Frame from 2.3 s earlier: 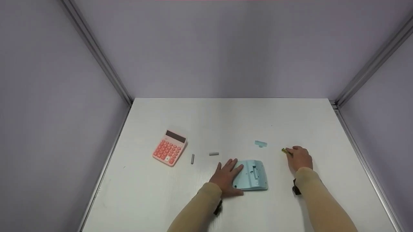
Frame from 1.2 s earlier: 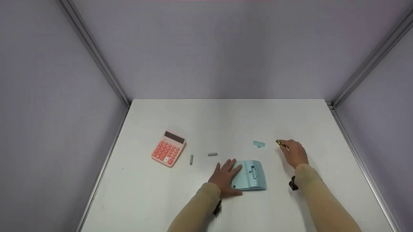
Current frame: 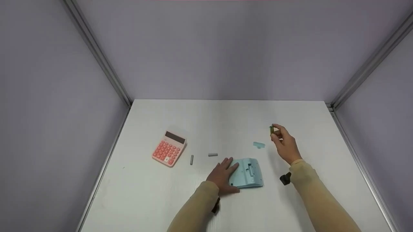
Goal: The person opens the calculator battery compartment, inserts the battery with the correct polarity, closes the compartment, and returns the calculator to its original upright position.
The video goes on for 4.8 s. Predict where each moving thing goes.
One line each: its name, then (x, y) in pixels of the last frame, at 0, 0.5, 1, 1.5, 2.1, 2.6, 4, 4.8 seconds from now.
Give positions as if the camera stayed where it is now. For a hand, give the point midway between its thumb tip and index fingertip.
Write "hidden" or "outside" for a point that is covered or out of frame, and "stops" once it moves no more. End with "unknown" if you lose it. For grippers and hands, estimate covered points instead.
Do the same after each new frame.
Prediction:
green and gold battery: (272, 131) (270, 138) (268, 139) (265, 141) (257, 148) (251, 156) (249, 165) (250, 168)
right hand: (271, 130) (269, 135) (266, 138) (263, 141) (255, 149) (248, 157) (248, 165) (250, 168)

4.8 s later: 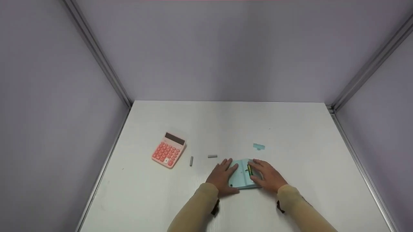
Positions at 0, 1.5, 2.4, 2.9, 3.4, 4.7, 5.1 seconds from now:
right hand: (249, 170) (249, 170) (249, 171) (249, 170) (250, 170) (259, 161) (264, 155)

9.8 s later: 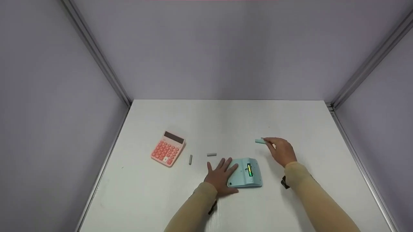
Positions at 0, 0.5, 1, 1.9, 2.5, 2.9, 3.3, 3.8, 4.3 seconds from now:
light blue battery cover: (261, 141) (257, 153) (253, 161) (250, 165) (248, 166) (248, 167) (248, 167) (246, 168) (241, 169)
right hand: (264, 142) (261, 152) (255, 159) (251, 162) (247, 163) (245, 167) (247, 166) (247, 166) (240, 168)

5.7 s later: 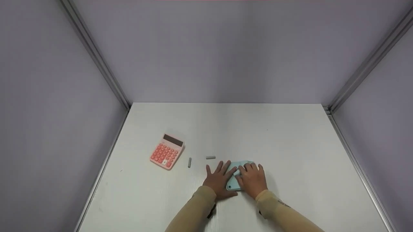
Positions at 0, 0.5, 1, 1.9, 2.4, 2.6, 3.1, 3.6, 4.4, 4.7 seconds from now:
light blue battery cover: (237, 172) (237, 173) (242, 171) (252, 172) (249, 174) stops
right hand: (237, 171) (234, 173) (240, 169) (250, 171) (247, 172) stops

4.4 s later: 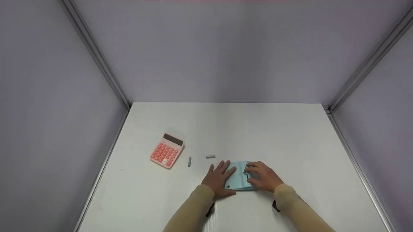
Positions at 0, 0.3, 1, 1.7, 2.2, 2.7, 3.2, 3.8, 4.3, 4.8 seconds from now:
right hand: (245, 175) (246, 174) (246, 175) (247, 165) (246, 165) (245, 166) (245, 166) (243, 178) stops

